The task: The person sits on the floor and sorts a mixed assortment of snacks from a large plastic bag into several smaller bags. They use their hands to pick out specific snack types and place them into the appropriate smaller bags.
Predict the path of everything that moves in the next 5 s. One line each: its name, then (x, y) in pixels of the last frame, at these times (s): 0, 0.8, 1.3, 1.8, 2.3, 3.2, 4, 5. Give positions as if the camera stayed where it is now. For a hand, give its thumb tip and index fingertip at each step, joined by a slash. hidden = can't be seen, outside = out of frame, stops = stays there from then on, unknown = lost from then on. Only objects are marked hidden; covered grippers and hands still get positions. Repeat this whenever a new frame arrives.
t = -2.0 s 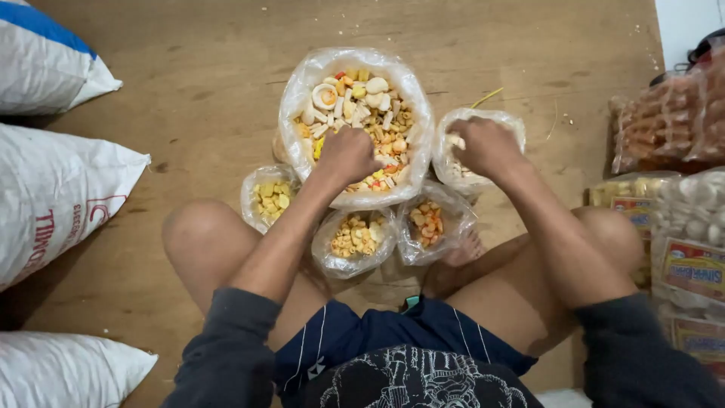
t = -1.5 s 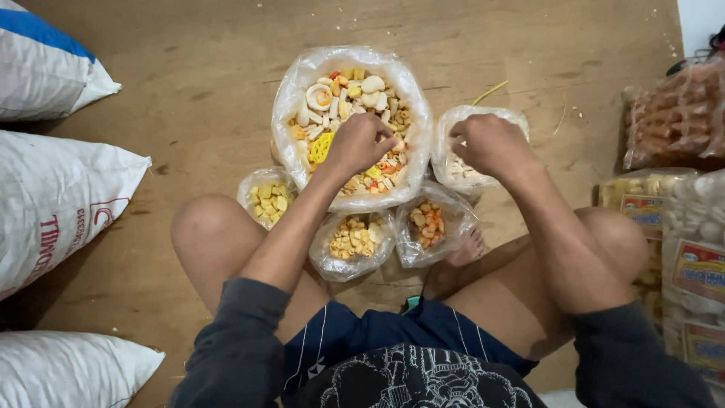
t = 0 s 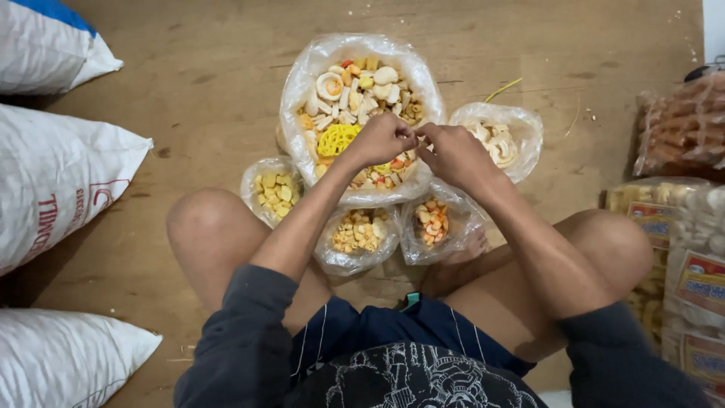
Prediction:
left hand: (419, 148)/(415, 151) (362, 157)/(361, 158) (360, 162)/(357, 162) (360, 167)/(357, 164) (413, 150)/(406, 144) (400, 158)/(394, 160) (395, 158)/(390, 161) (424, 138)/(412, 131)
right hand: (421, 151)/(419, 137) (459, 177)/(459, 160) (418, 190)/(416, 177) (416, 190)/(416, 177) (413, 158)/(413, 143) (451, 160)/(454, 146) (443, 166)/(445, 153) (418, 150)/(419, 130)

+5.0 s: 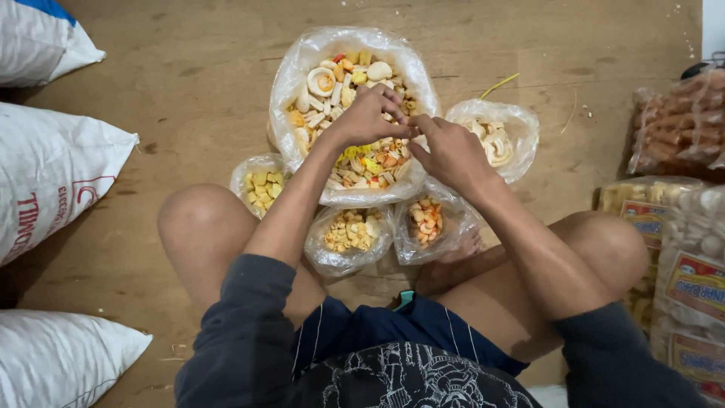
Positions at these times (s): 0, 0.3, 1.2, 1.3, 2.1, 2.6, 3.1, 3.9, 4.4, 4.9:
left hand: (417, 136)/(405, 128) (381, 124)/(377, 121) (358, 130)/(357, 126) (365, 137)/(359, 129) (368, 136)/(365, 133) (372, 130)/(367, 131) (413, 139)/(400, 145) (387, 132)/(384, 139) (350, 185)/(339, 173) (334, 187)/(323, 178)
right hand: (411, 148)/(413, 128) (452, 145)/(458, 139) (442, 172)/(440, 156) (438, 169)/(434, 153) (476, 155)/(476, 150) (450, 184)/(448, 167) (415, 152)/(410, 126) (467, 154)/(470, 142) (408, 148)/(407, 144) (401, 141)/(403, 141)

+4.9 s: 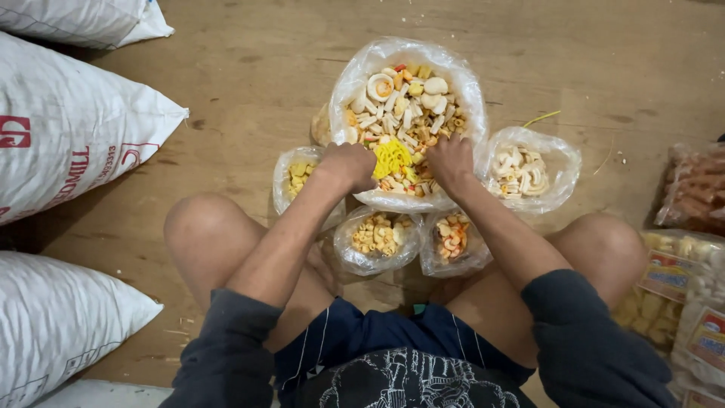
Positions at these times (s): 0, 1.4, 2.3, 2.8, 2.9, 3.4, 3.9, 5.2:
yellow lattice cracker: (391, 156) (391, 156) (391, 156) (391, 156) (391, 156) (391, 156) (391, 148) (373, 105)
left hand: (372, 188)/(361, 179) (373, 248)/(371, 231) (370, 196)/(372, 189) (367, 189)/(372, 187) (368, 189)/(372, 187) (378, 157)/(373, 152) (385, 158)/(373, 148) (380, 168)/(377, 152)
right hand: (438, 157)/(440, 157) (478, 108)/(471, 106) (421, 178)/(434, 171) (422, 179)/(434, 168) (424, 175)/(433, 170) (457, 238)/(458, 232) (440, 189)/(439, 182) (396, 165)/(393, 148)

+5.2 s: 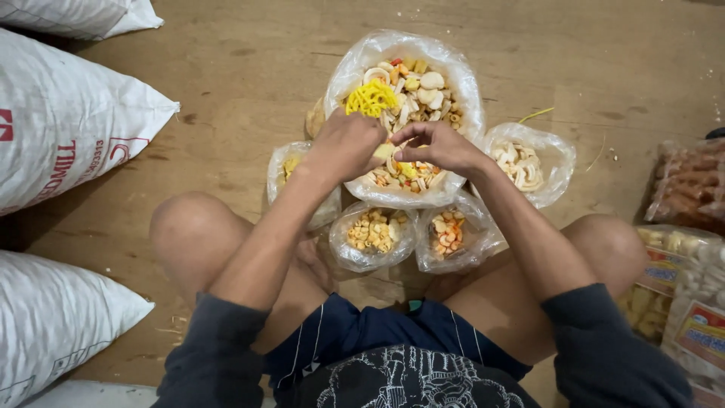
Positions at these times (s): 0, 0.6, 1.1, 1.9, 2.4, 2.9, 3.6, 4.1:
left hand: (377, 163)/(375, 146) (317, 181)/(318, 170) (356, 157)/(356, 149) (384, 149)/(382, 151) (382, 151)/(382, 153) (436, 162)/(436, 154) (395, 172)/(387, 161) (431, 172)/(426, 168)
right hand: (394, 159)/(391, 142) (416, 176)/(417, 177) (424, 162)/(419, 160) (499, 176)/(499, 163) (465, 165)/(465, 158) (443, 168)/(441, 159) (495, 175)/(499, 163) (446, 178)/(444, 161)

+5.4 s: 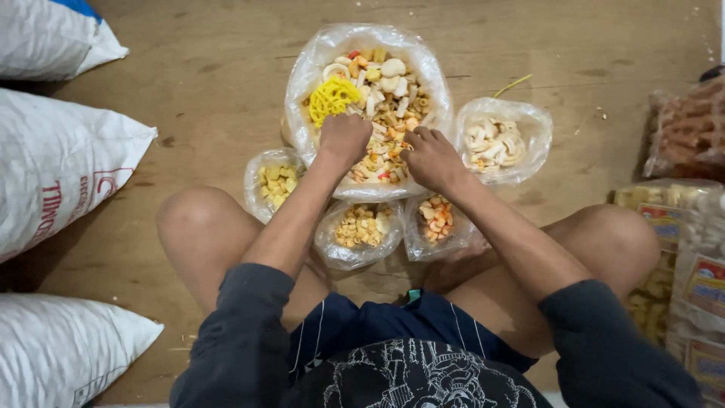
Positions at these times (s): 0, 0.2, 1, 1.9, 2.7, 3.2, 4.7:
left hand: (356, 143)/(359, 140) (344, 140)/(343, 132) (320, 159)/(311, 150) (351, 164)/(351, 154) (339, 208)/(341, 194) (350, 214)/(353, 200) (352, 199)/(352, 188)
right hand: (408, 161)/(403, 155) (403, 163)/(402, 157) (407, 155)/(410, 156) (360, 157)/(359, 153) (406, 158)/(409, 156) (395, 162)/(402, 156) (402, 176)/(405, 173)

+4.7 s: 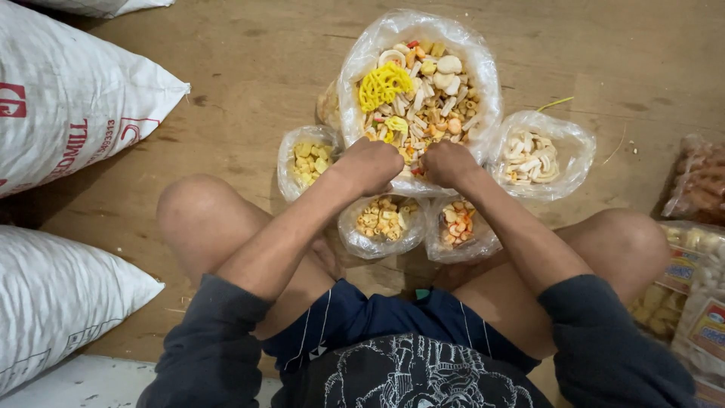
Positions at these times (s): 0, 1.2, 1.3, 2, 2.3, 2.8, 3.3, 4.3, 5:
left hand: (382, 189)/(384, 178) (385, 210)/(383, 192) (383, 206)/(380, 189) (387, 148)/(386, 140) (413, 140)/(416, 135) (423, 133)/(425, 135) (455, 146)/(453, 141) (378, 148)/(375, 149) (386, 149)/(381, 142)
right hand: (431, 175)/(434, 173) (451, 137)/(455, 123) (450, 133)/(454, 125) (459, 194)/(459, 192) (470, 224)/(465, 208) (455, 219)/(454, 205) (459, 159)/(465, 131) (450, 228)/(439, 210) (449, 220)/(443, 207)

